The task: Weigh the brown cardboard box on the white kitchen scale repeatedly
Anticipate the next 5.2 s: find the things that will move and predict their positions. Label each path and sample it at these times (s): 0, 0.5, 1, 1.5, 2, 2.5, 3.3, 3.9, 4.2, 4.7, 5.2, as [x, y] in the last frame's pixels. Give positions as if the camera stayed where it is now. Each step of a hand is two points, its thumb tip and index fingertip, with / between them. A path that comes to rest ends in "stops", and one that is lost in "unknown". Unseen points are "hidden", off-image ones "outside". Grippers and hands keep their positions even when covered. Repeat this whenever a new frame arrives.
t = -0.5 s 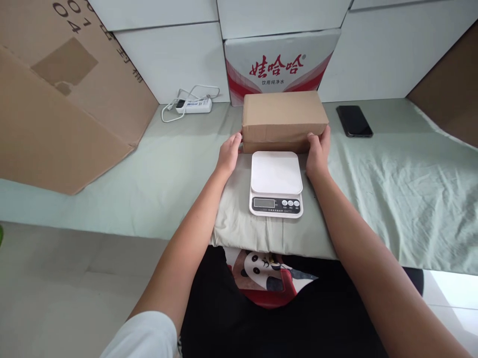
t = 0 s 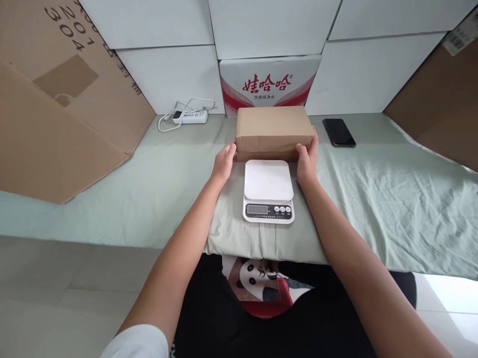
small brown cardboard box: [273, 131] [274, 131] [275, 132] [276, 132] [274, 132] [274, 132] [274, 129] [285, 154] [280, 159] stops
left hand: [234, 141]/[241, 141] [234, 142]/[242, 141] [234, 142]/[241, 141] [233, 141]/[241, 142] [235, 143]/[241, 140] [235, 142]/[241, 140] [235, 142]/[241, 138] [224, 189]/[236, 170] [224, 185]/[232, 166] [225, 185]/[232, 166] [215, 183]/[220, 162]
right hand: [296, 146]/[303, 130] [296, 147]/[302, 128] [296, 145]/[303, 128] [295, 145]/[304, 127] [294, 147]/[307, 126] [294, 145]/[307, 126] [294, 147]/[313, 123] [311, 191]/[338, 156] [309, 186]/[330, 153] [309, 184]/[329, 152] [321, 185]/[342, 152]

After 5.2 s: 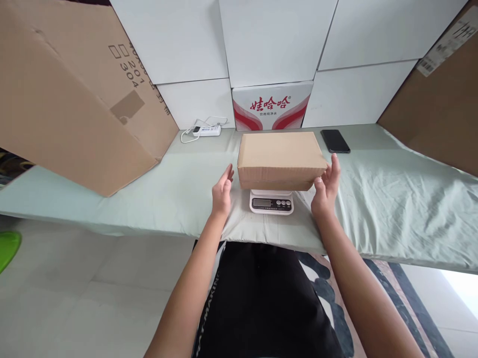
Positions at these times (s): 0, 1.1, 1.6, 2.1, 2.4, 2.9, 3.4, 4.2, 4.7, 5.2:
small brown cardboard box: [281, 159] [281, 159] [281, 159] [281, 159] [282, 156] [277, 133] [277, 142] stops
left hand: [228, 178]/[231, 164] [226, 177]/[231, 164] [228, 177]/[234, 165] [232, 178]/[240, 166] [233, 175]/[241, 162] [245, 148]/[250, 146] stops
right hand: [313, 180]/[330, 154] [321, 176]/[327, 155] [321, 174]/[324, 155] [319, 176]/[323, 154] [316, 175]/[326, 147] [297, 149]/[307, 127] [298, 149]/[306, 134] stops

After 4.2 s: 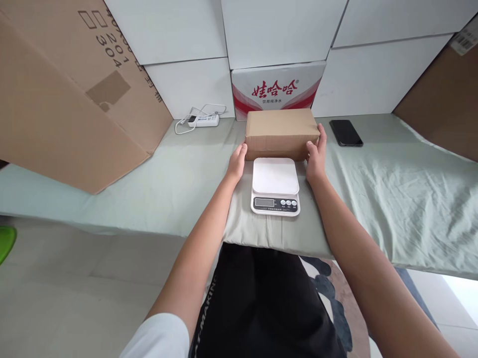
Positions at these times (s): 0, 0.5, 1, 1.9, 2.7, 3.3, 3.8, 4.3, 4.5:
small brown cardboard box: [281, 133] [282, 133] [282, 133] [290, 116] [284, 154] stops
left hand: [245, 141]/[251, 141] [245, 141]/[251, 141] [246, 140]/[251, 140] [248, 148]/[249, 130] [238, 181]/[242, 162] [238, 180]/[240, 159] [236, 180]/[239, 160] [237, 179]/[240, 162] [239, 180]/[242, 163]
right hand: [306, 143]/[316, 125] [305, 143]/[316, 125] [305, 143]/[316, 124] [320, 144]/[340, 109] [316, 181]/[331, 151] [320, 180]/[330, 152] [329, 174]/[332, 148] [323, 177]/[331, 147] [319, 176]/[331, 149]

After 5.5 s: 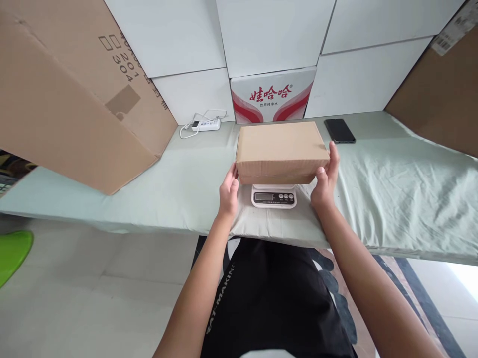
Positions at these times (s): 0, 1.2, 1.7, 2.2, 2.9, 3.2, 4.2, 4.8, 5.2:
small brown cardboard box: [281, 152] [276, 133] stops
left hand: [236, 177]/[237, 161] [244, 142]/[248, 140] [243, 143]/[249, 140] [233, 139]/[237, 137] [209, 144]/[219, 139] [206, 144]/[220, 137] [207, 143]/[223, 141] stops
right hand: [317, 171]/[327, 143] [298, 142]/[307, 123] [299, 139]/[306, 123] unknown

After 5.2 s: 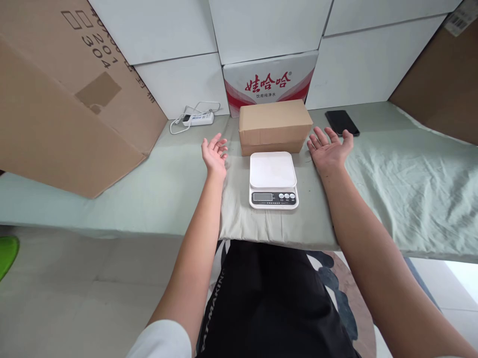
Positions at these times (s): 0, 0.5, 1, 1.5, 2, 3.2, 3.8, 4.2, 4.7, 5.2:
small brown cardboard box: [275, 126] [275, 126] [279, 112] [283, 148] [282, 148] [281, 147] [275, 120] [274, 126] stops
left hand: [202, 137]/[220, 135] [225, 134]/[237, 133] [236, 138]/[239, 127] [232, 180]/[237, 157] [233, 179]/[237, 158] [231, 176]/[236, 156] [239, 134]/[243, 130] [240, 135]/[245, 133] [241, 134]/[244, 133] [237, 135]/[237, 132]
right hand: [348, 124]/[328, 131] [323, 121]/[312, 123] [305, 134]/[320, 100] [310, 174]/[334, 139] [313, 170]/[329, 140] [317, 168]/[333, 136] [295, 134]/[310, 109] [294, 135]/[306, 114] [293, 137]/[308, 114] [296, 138]/[312, 117]

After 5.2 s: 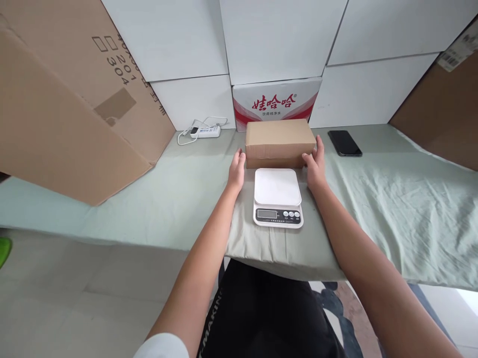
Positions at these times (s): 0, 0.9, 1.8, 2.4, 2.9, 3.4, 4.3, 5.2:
small brown cardboard box: [280, 143] [286, 133] [286, 167] [291, 133] [278, 142] stops
left hand: [243, 150]/[242, 146] [241, 168]/[244, 147] [231, 196]/[240, 175] [229, 165]/[238, 145] [240, 149]/[247, 146] [227, 149]/[234, 145] [237, 149]/[245, 147] [240, 150]/[247, 148]
right hand: [300, 156]/[315, 136] [305, 169]/[335, 134] [316, 190]/[334, 163] [326, 162]/[343, 127] [301, 150]/[309, 130] [313, 151]/[321, 136] [305, 150]/[308, 138] [304, 151]/[311, 135]

